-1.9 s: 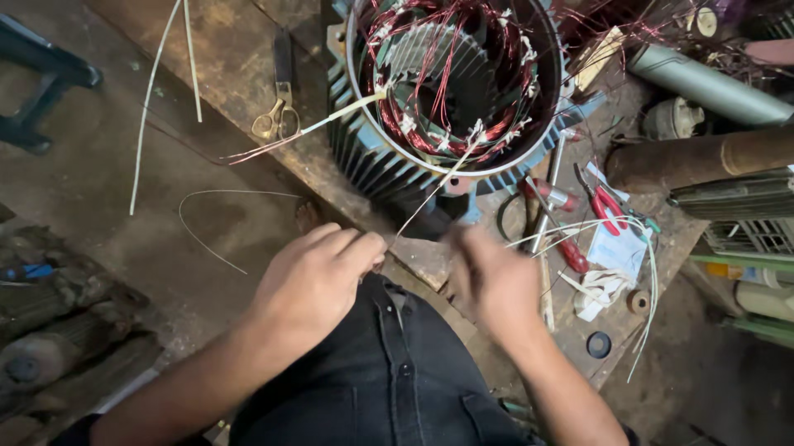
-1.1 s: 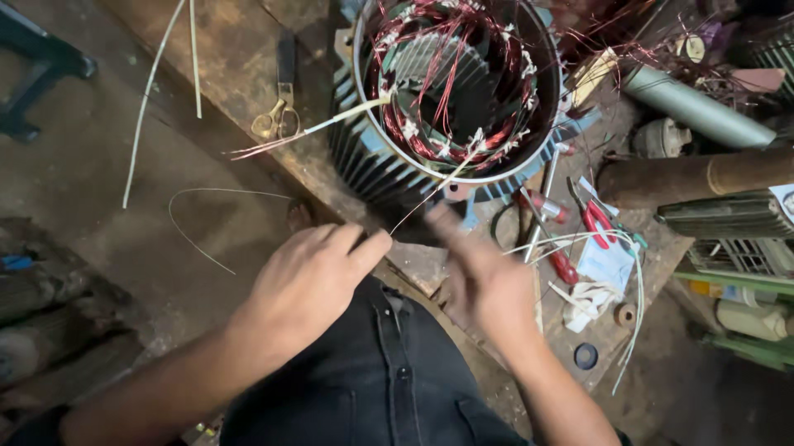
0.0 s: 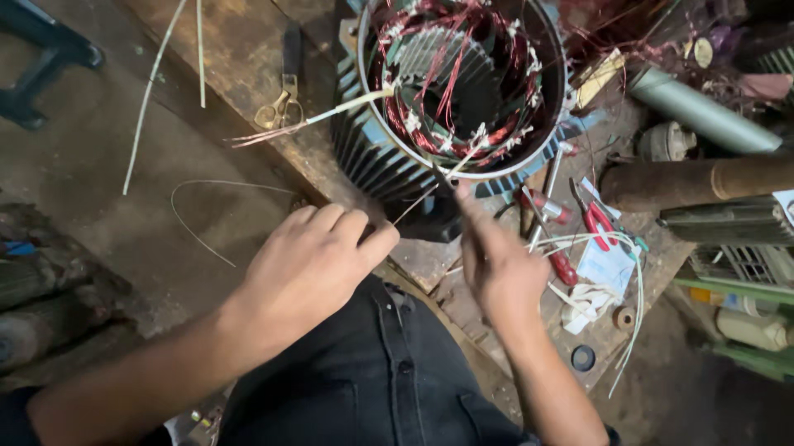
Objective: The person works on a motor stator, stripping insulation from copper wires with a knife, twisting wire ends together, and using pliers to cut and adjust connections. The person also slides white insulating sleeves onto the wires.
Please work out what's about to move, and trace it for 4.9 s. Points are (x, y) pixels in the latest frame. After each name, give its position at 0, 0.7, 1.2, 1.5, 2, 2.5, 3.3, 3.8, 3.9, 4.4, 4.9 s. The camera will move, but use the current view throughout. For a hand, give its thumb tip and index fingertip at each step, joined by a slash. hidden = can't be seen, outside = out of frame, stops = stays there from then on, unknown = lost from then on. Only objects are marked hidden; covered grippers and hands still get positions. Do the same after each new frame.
dark flat knife blade: (457, 208) (532, 197) (471, 203) (497, 219) (420, 262) (525, 221) (445, 247) (439, 270) (441, 261) (543, 229) (490, 234)
copper wire lead with short white sleeve: (407, 212) (422, 184) (426, 215) (446, 221) (430, 232) (432, 202) (448, 233) (439, 230) (438, 232) (439, 213) (447, 246)
left hand: (359, 256)/(381, 236) (418, 240)/(430, 228) (376, 260)/(397, 246) (431, 275)/(441, 270) (389, 277)/(413, 252) (424, 241)/(438, 237) (422, 270)/(432, 269) (396, 277)/(418, 260) (390, 280)/(403, 266) (431, 272)/(445, 252) (396, 291)/(413, 276)
right hand: (447, 249)/(437, 207) (525, 237)/(536, 197) (469, 257)/(463, 207) (504, 243)/(508, 199) (454, 280)/(440, 233) (522, 248)/(533, 208) (471, 274)/(466, 234) (461, 281)/(459, 234) (471, 285)/(465, 238) (539, 266)/(560, 225) (480, 282)/(482, 235)

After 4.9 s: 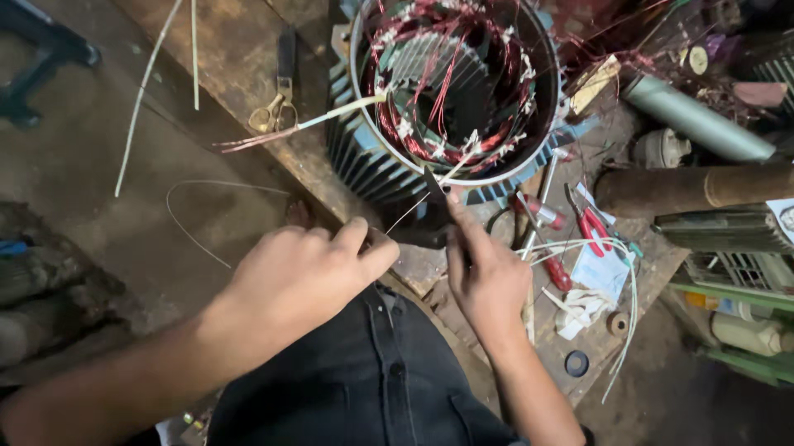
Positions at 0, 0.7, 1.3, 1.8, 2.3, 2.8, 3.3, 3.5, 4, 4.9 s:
dark flat knife blade: (445, 211) (498, 223) (405, 267) (550, 258) (505, 256) (469, 229) (468, 225) (430, 283) (582, 215) (523, 246)
copper wire lead with short white sleeve: (399, 221) (416, 215) (412, 233) (494, 213) (444, 227) (420, 249) (439, 251) (449, 245) (504, 206) (509, 144)
left hand: (348, 263)/(366, 249) (388, 245)/(400, 229) (381, 272)/(383, 261) (498, 260)/(478, 224) (435, 241)/(423, 244) (376, 303)/(392, 285) (385, 309)/(404, 284) (399, 300)/(407, 278) (470, 254)/(499, 213) (493, 173)/(507, 160)
right hand: (437, 259)/(435, 211) (491, 256)/(502, 217) (429, 288)/(423, 252) (543, 290)/(565, 257) (504, 281)/(523, 251) (459, 275)/(458, 228) (462, 283)/(460, 238) (452, 304)/(451, 269) (557, 239)/(558, 220) (508, 262)/(518, 249)

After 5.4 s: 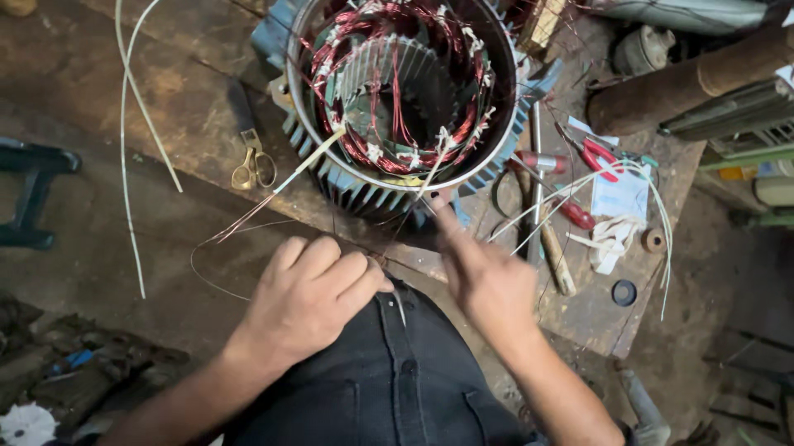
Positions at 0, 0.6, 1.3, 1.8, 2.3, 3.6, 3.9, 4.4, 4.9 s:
dark flat knife blade: (435, 217) (439, 249) (393, 264) (392, 270) (432, 221) (434, 219) (438, 209) (429, 225) (409, 240)
copper wire lead with short white sleeve: (401, 228) (414, 237) (394, 238) (396, 234) (385, 228) (391, 225) (396, 226) (399, 221) (403, 222)
left hand: (383, 286)/(370, 278) (399, 290)/(382, 297) (360, 302)/(375, 275) (357, 288)/(370, 266) (361, 286)/(368, 253) (350, 283)/(374, 255) (360, 288)/(373, 262) (354, 279)/(374, 250) (370, 285)/(377, 261)
right hand: (433, 256)/(429, 214) (443, 274)/(421, 232) (440, 285)/(410, 236) (430, 283)/(407, 238) (437, 270)/(419, 219) (435, 242)/(417, 201) (448, 260)/(427, 214) (452, 242)/(436, 199) (439, 256)/(418, 214)

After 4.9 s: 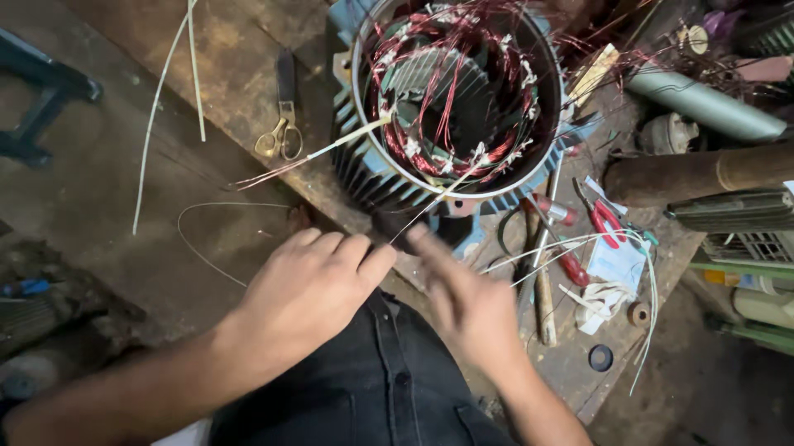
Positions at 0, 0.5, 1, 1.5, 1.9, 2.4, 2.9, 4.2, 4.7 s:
dark flat knife blade: (409, 245) (498, 215) (429, 244) (532, 248) (540, 244) (393, 244) (399, 253) (416, 260) (402, 266)
copper wire lead with short white sleeve: (408, 225) (404, 214) (406, 225) (475, 174) (453, 187) (407, 228) (409, 230) stops
left hand: (361, 277)/(373, 256) (372, 238)/(381, 228) (352, 282)/(378, 257) (473, 208)/(455, 184) (445, 191)/(441, 181) (354, 279)/(377, 260) (366, 292)/(384, 274) (361, 291)/(374, 281) (369, 304)/(380, 284)
right hand: (432, 269)/(425, 222) (486, 260)/(495, 208) (432, 270)/(425, 226) (514, 274)/(536, 236) (516, 271)/(537, 234) (425, 280)/(417, 227) (430, 279)/(422, 228) (445, 293)/(432, 239) (430, 292)/(426, 258)

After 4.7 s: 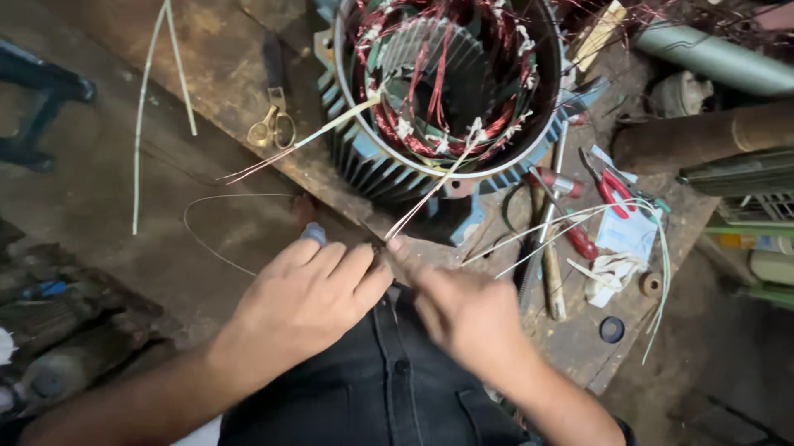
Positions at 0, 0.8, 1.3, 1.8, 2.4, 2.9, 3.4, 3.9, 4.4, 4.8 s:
dark flat knife blade: (387, 253) (502, 204) (449, 206) (441, 197) (504, 217) (483, 226) (477, 218) (470, 210) stops
copper wire lead with short white sleeve: (406, 218) (425, 224) (406, 224) (401, 224) (398, 218) (398, 218) (398, 218) (398, 218) (393, 212) (369, 210)
copper wire lead with long cream sleeve: (298, 145) (298, 145) (298, 145) (298, 145) (298, 145) (298, 145) (298, 145) (298, 145) (234, 122) (376, 135)
left hand: (365, 289)/(375, 269) (407, 264)/(426, 249) (359, 269)/(362, 240) (346, 280)/(356, 255) (226, 217)/(227, 204) (346, 135)/(344, 84) (367, 140)/(387, 88) (400, 141)/(416, 108) (260, 123)/(265, 84) (363, 105)/(388, 88)
right hand: (427, 274)/(421, 241) (502, 233)/(516, 191) (446, 261)/(441, 214) (428, 254)/(423, 201) (499, 223)/(508, 223) (479, 246)/(492, 237) (437, 252)/(453, 245) (445, 249)/(448, 248) (413, 206)/(403, 205) (369, 203)/(361, 202)

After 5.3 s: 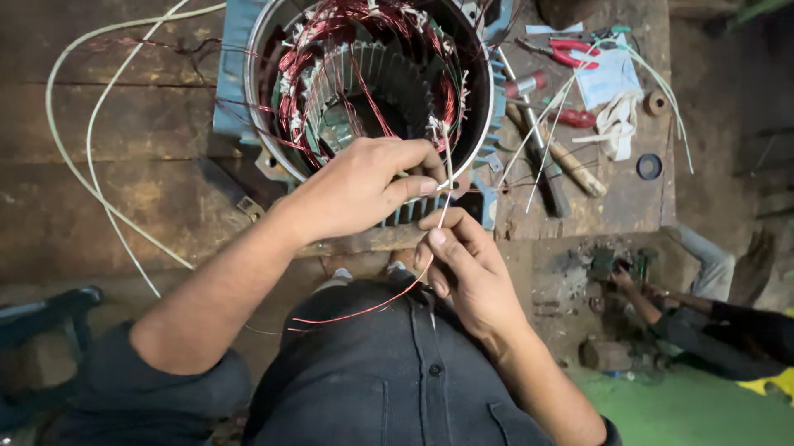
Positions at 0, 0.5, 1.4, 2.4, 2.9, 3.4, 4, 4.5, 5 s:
copper wire lead with short white sleeve: (438, 233) (421, 231) (417, 200) (412, 214) (416, 204) (411, 211) (418, 218) (418, 224) (421, 212)
copper wire lead with long cream sleeve: (442, 186) (427, 195) (409, 187) (406, 194) (408, 194) (400, 201) (407, 205) (408, 211) (416, 204)
left hand: (431, 185)/(433, 171) (404, 188)/(446, 138) (406, 187)/(420, 182) (398, 187)/(413, 179) (401, 191)/(411, 179) (402, 190)/(412, 179) (403, 193)/(412, 180) (398, 194)/(413, 182) (424, 199)/(422, 182)
right hand: (438, 232)/(425, 227) (413, 228)/(401, 217) (403, 203)/(413, 188) (402, 212)/(405, 200) (414, 207)/(423, 204) (408, 235)/(413, 210) (428, 229)/(435, 225) (403, 236)/(413, 224) (420, 223)/(428, 215)

